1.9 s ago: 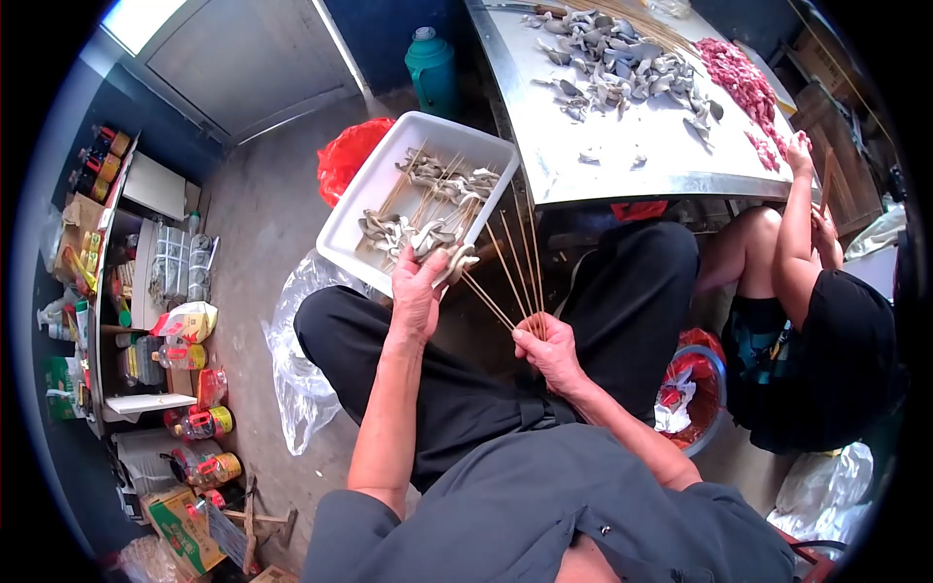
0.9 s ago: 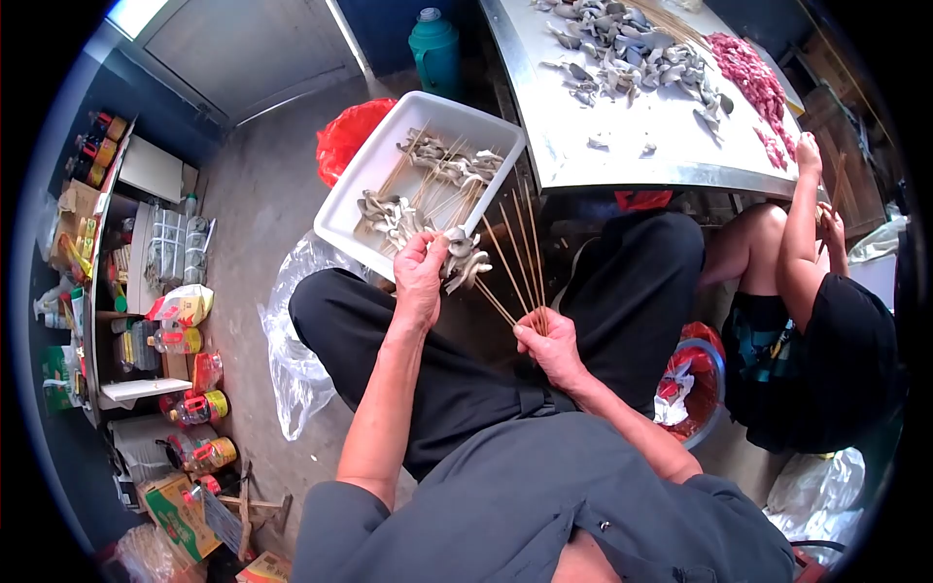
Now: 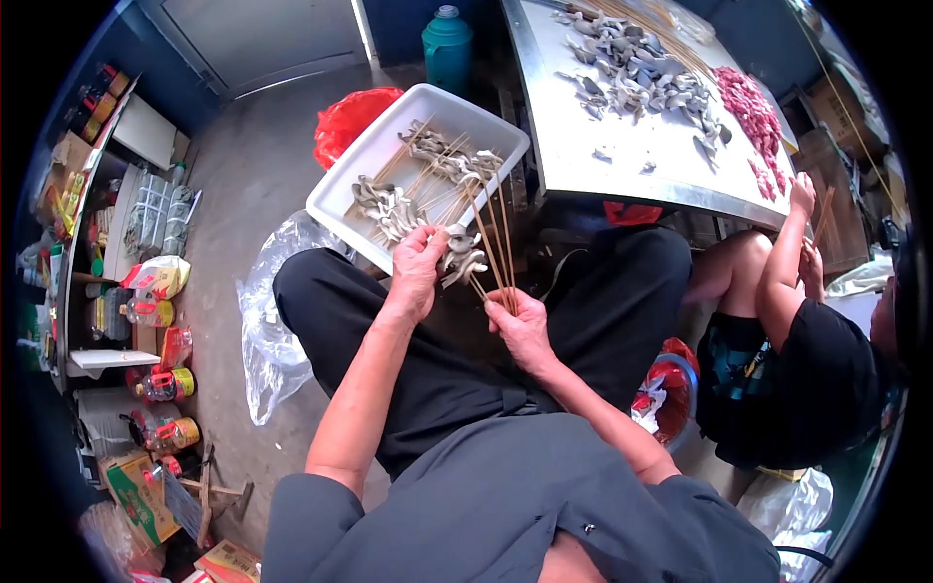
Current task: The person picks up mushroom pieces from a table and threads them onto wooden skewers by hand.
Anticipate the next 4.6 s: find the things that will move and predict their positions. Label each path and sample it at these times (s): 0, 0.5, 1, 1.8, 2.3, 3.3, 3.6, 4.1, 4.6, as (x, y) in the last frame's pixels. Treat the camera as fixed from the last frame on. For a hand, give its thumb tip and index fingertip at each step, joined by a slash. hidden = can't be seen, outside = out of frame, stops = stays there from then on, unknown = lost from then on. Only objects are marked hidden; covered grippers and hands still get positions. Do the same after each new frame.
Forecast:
bunch of wooden skewers: (496, 251) (518, 241) (503, 247) (483, 252) (483, 246) (484, 236) (482, 239) (514, 248) (515, 256)
pair of filled mushroom skewers: (461, 258) (485, 273) (475, 259) (433, 227) (437, 134) (451, 149) (451, 149) (451, 149) hidden
left hand: (444, 228)/(450, 232) (475, 246)/(481, 247) (462, 230)/(466, 228) (415, 198)/(421, 202) (449, 110)/(448, 116) (441, 183)/(441, 167) (447, 182)/(443, 177) (473, 101)/(472, 94) (607, 43)/(617, 39)
right hand: (491, 302)/(489, 300) (496, 296)/(498, 301) (492, 292)/(492, 295) (488, 302)/(483, 311) (495, 294)/(486, 312) (495, 281)/(479, 295) (494, 284)/(480, 296) (526, 306)/(519, 304) (524, 309)/(518, 309)

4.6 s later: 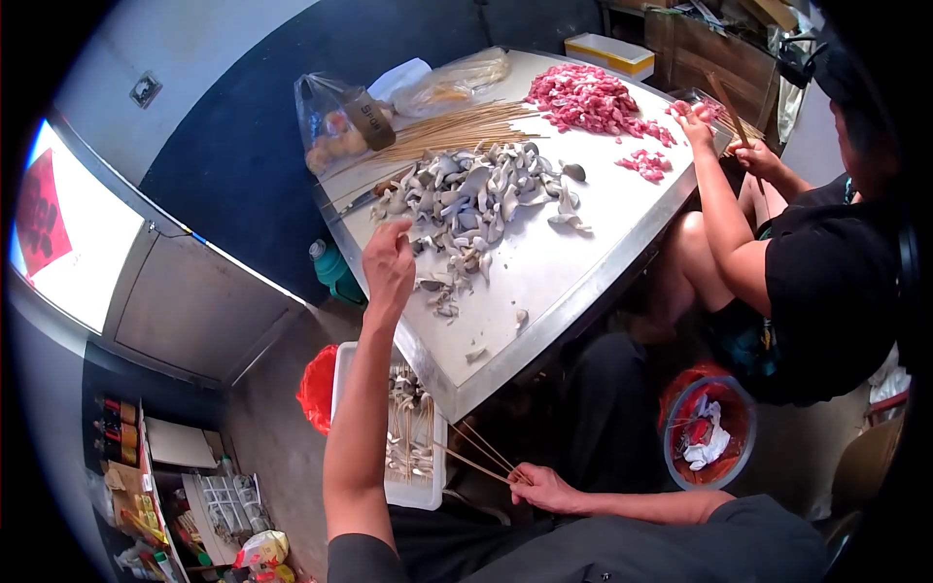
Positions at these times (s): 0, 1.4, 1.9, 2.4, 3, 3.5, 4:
bunch of wooden skewers: (483, 452) (481, 454) (482, 456) (479, 426) (486, 427) (486, 425) (494, 411)
oyster mushroom piece: hidden (403, 293) (362, 372) (406, 417) (412, 412) (417, 408) (432, 411)
left hand: (404, 239)/(407, 225) (400, 286)/(396, 278) (354, 365)/(359, 351) (389, 417)/(404, 401) (400, 414)/(401, 410) (410, 411)/(409, 410) (427, 407)/(428, 402)
right hand: (512, 486)/(512, 485) (512, 487)/(514, 483) (515, 496)/(518, 496) (508, 475)/(508, 476) (511, 472)/(511, 474) (511, 471)/(512, 473) (516, 462)/(518, 464)

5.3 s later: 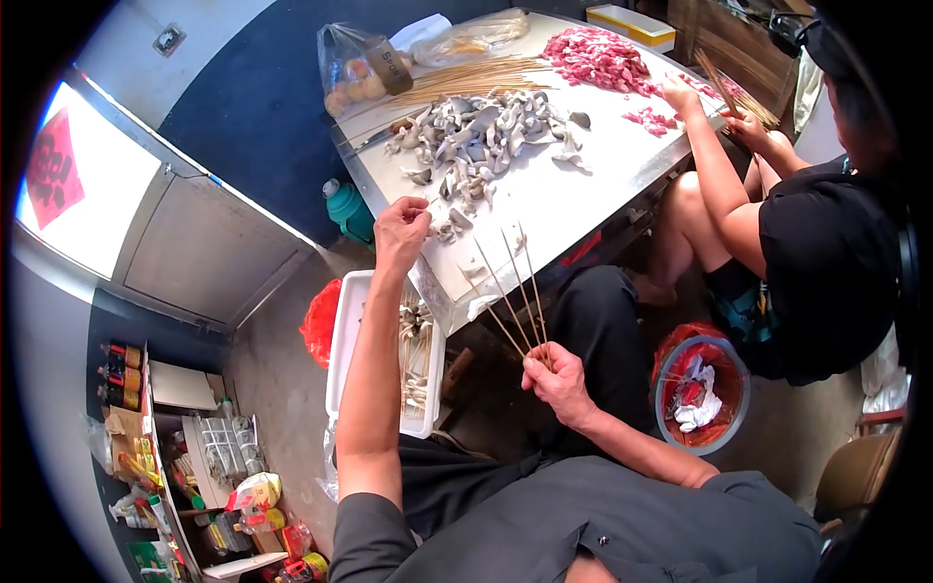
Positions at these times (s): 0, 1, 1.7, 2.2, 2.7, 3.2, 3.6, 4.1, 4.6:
bunch of wooden skewers: (518, 302) (507, 314) (532, 294) (514, 305) (510, 307) (518, 298) (516, 300) (515, 307) (500, 317)
oyster mushroom piece: (483, 305) (472, 317) (504, 293) (484, 308) (482, 310) (489, 302) (484, 305) (485, 314) (471, 322)
oyster mushroom piece: (434, 216) (460, 308) (498, 285) (476, 299) hidden hidden hidden hidden hidden
oyster mushroom piece: hidden hidden (453, 222) (452, 261) (465, 282) (480, 289) hidden hidden hidden
oyster mushroom piece: hidden hidden hidden (416, 210) (416, 210) (419, 200) (411, 206) (404, 229) (433, 274)
left hand: (427, 212)/(427, 206) (453, 284)/(444, 256) (451, 216)/(445, 212) (449, 261)/(444, 252) (457, 293)/(462, 282) (411, 207)/(423, 192) (411, 221)/(415, 215) (408, 231)/(401, 232) (423, 268)/(420, 269)
right hand: (529, 361)/(527, 364) (521, 372)/(520, 376) (539, 352)/(538, 358) (524, 362)/(524, 368) (522, 364)/(523, 370) (527, 357)/(527, 363) (526, 359)/(525, 364) (526, 368)/(526, 373) (514, 374)/(514, 378)

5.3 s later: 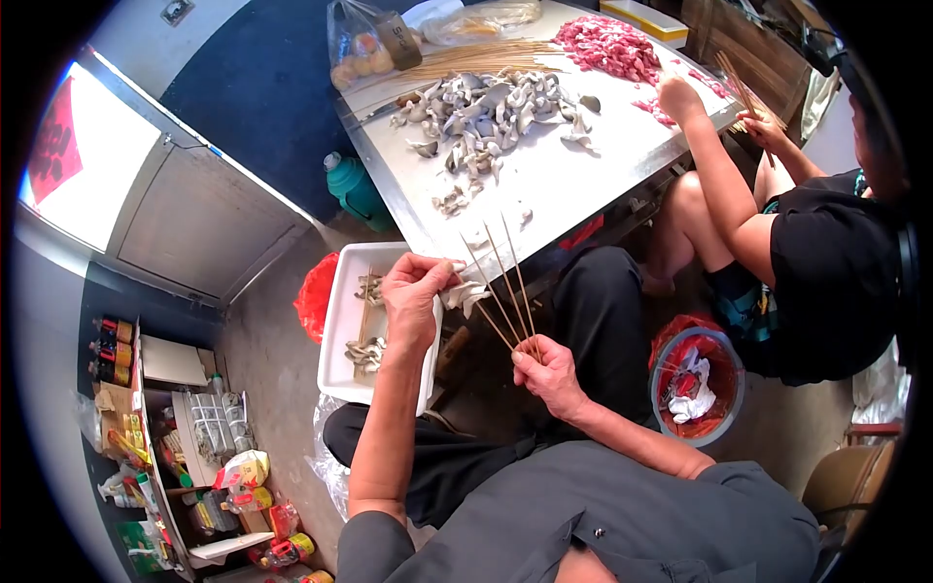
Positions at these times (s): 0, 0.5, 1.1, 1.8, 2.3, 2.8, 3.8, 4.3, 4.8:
bunch of wooden skewers: (504, 294) (532, 259) (540, 258) (523, 276) (533, 263) (538, 264) (525, 278) (545, 260) (539, 264)
oyster mushroom piece: (475, 300) (511, 278) (518, 278) (502, 296) (512, 282) (518, 282) (504, 297) (519, 283) (517, 287)
oyster mushroom piece: (455, 268) (501, 258) hidden hidden hidden hidden hidden hidden hidden
oyster mushroom piece: hidden hidden (476, 180) (461, 227) (497, 256) hidden hidden hidden hidden
oyster mushroom piece: hidden hidden hidden hidden hidden (446, 156) (470, 236) (503, 251) hidden
left hand: (442, 262)/(438, 263) (474, 186)/(473, 190) (482, 184)/(476, 171) (446, 225)/(450, 221) (463, 207)/(464, 209) (446, 159)/(442, 154) (464, 232)/(460, 228) (454, 168)/(457, 165) (455, 160)/(455, 154)
right hand: (517, 354)/(516, 358) (533, 321)/(532, 328) (542, 320)/(541, 327) (528, 337)/(528, 344) (535, 325)/(535, 332) (542, 324)/(541, 329) (530, 339)/(530, 345) (540, 321)/(539, 326) (538, 325)/(537, 328)

